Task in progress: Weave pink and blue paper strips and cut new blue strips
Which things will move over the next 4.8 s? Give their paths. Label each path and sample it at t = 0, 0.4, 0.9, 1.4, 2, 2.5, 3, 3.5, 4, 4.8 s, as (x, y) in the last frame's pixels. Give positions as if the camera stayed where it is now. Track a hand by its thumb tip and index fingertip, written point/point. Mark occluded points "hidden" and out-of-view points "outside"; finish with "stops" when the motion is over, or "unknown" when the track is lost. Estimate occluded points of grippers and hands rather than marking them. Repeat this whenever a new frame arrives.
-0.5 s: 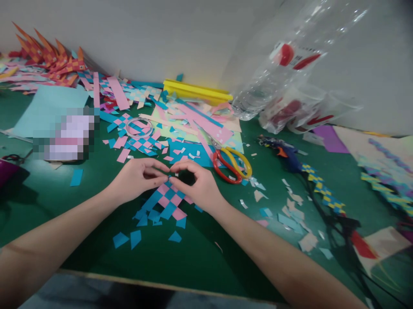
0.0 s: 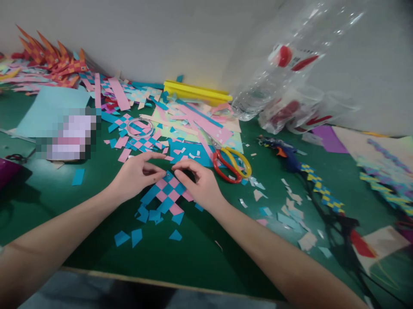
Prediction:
pink and blue woven paper piece: (167, 192) (162, 187) (161, 184) (159, 184) (160, 177) (159, 178) (163, 171) (161, 159) (133, 134) (136, 136)
left hand: (167, 173)/(166, 158) (166, 168)/(162, 154) (165, 168)/(161, 156) (163, 166)/(159, 156) (157, 158)/(153, 153) (160, 162)/(154, 156) (152, 148)/(155, 156) (150, 150)/(147, 145) (121, 132)/(116, 121) (140, 152)/(139, 138)
right hand: (176, 173)/(172, 171) (170, 179)/(169, 171) (176, 172)/(171, 170) (176, 175)/(174, 175) (188, 165)/(180, 165) (175, 175)/(176, 170) (181, 170)/(181, 166) (188, 166)/(187, 160) (189, 168)/(186, 160) (188, 167)/(184, 163)

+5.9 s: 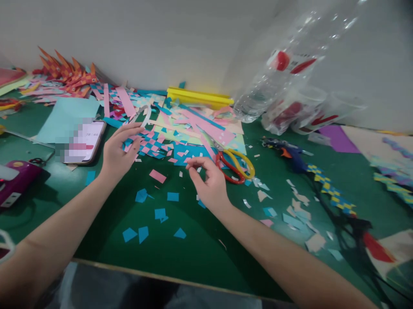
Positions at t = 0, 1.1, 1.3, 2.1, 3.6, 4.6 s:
thin pale pink ring: (141, 117) (136, 134) stops
left hand: (141, 139)/(147, 131) (167, 174)/(176, 163) (167, 170)/(175, 159) (169, 176)/(175, 169) (169, 174)/(173, 164) (158, 156)/(162, 143)
right hand: (192, 169)/(189, 165) (179, 175)/(179, 173) (175, 180)/(175, 172) (187, 169)/(191, 171) (183, 172)/(188, 166) (180, 181)/(167, 164)

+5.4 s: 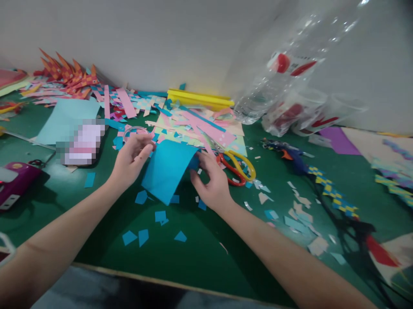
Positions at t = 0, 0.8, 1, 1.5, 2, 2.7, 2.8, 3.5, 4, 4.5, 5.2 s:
blue paper sheet: (169, 167) (162, 157) (159, 158) (171, 178) (173, 182) (178, 183) (178, 183) (174, 181) (170, 181) (165, 182) (168, 189)
left hand: (151, 146)/(152, 140) (154, 150)/(152, 141) (153, 148)/(150, 138) (168, 171)/(156, 179) (171, 171)/(160, 181) (177, 181)/(177, 166) (174, 175)/(174, 164) (168, 164)/(169, 157) (167, 161)/(168, 156) (167, 163)/(161, 164) (164, 159)/(160, 166)
right hand: (192, 171)/(190, 153) (185, 175)/(189, 157) (197, 168)/(188, 156) (188, 169)/(157, 180) (185, 176)/(157, 189) (168, 190)/(167, 185) (172, 189)/(167, 182) (171, 188)/(166, 192) (167, 193)/(168, 202) (169, 187)/(171, 182) (166, 194)/(162, 196)

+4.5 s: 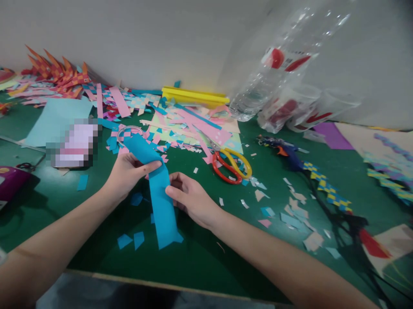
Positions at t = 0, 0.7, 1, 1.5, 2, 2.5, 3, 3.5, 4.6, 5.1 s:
blue paper sheet: (159, 183) (162, 190) (163, 189) (163, 188) (167, 183) (163, 186) (166, 187) (165, 212) (156, 215) (162, 228)
left hand: (161, 164)/(155, 165) (158, 159)/(155, 166) (158, 159)/(153, 167) (157, 158)/(150, 167) (161, 162)/(158, 165) (170, 172)/(163, 175) (138, 139)/(152, 157) (173, 190)/(158, 196) (171, 192)/(150, 197) (170, 175)/(168, 174)
right hand: (163, 189)/(166, 183) (159, 196)/(156, 197) (158, 195)/(156, 198) (159, 194)/(156, 196) (162, 188)/(160, 190) (159, 197)/(158, 199) (162, 194)/(159, 195) (176, 172)/(175, 175) (177, 174)/(181, 192) (173, 176)/(172, 189)

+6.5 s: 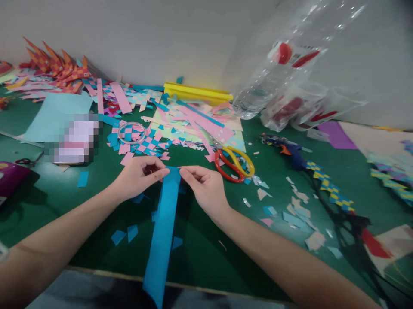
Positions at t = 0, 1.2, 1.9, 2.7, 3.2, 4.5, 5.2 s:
blue paper sheet: (164, 227) (162, 209) (164, 204) (163, 177) (185, 154) (157, 124) (201, 157)
left hand: (171, 172)/(165, 177) (172, 174)/(162, 178) (167, 167)/(159, 173) (154, 151)/(150, 159) (173, 179)/(167, 182) (161, 158)/(155, 164) (172, 176)/(171, 169)
right hand: (180, 170)/(177, 170) (176, 175)/(176, 175) (170, 183)/(173, 184) (168, 186)/(172, 189) (181, 172)/(182, 172) (170, 182)/(173, 187) (180, 174)/(190, 189)

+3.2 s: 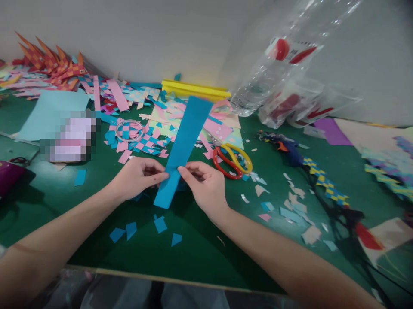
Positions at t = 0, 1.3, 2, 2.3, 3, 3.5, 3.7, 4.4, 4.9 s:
blue paper sheet: (183, 151) (154, 121) (199, 154) (211, 161) (187, 147) (142, 204) (134, 210) (131, 177) (125, 176)
red and yellow handled scissors: (225, 154) (225, 154) (225, 154) (225, 154) (225, 154) (225, 154) (225, 154) (228, 143) (213, 170)
left hand: (171, 176)/(166, 179) (159, 155)/(153, 161) (170, 173)/(169, 166) (173, 185)/(168, 180) (152, 157)/(150, 143) (172, 184)/(176, 173) (171, 196)/(178, 183) (163, 173)/(173, 162) (158, 169)/(171, 158)
right hand: (179, 169)/(180, 170) (168, 179)/(172, 184) (178, 171)/(188, 186) (172, 182)/(180, 193) (225, 138)/(230, 157) (187, 165)/(203, 184) (225, 151)/(227, 157) (227, 156)/(235, 144) (212, 183)/(211, 162)

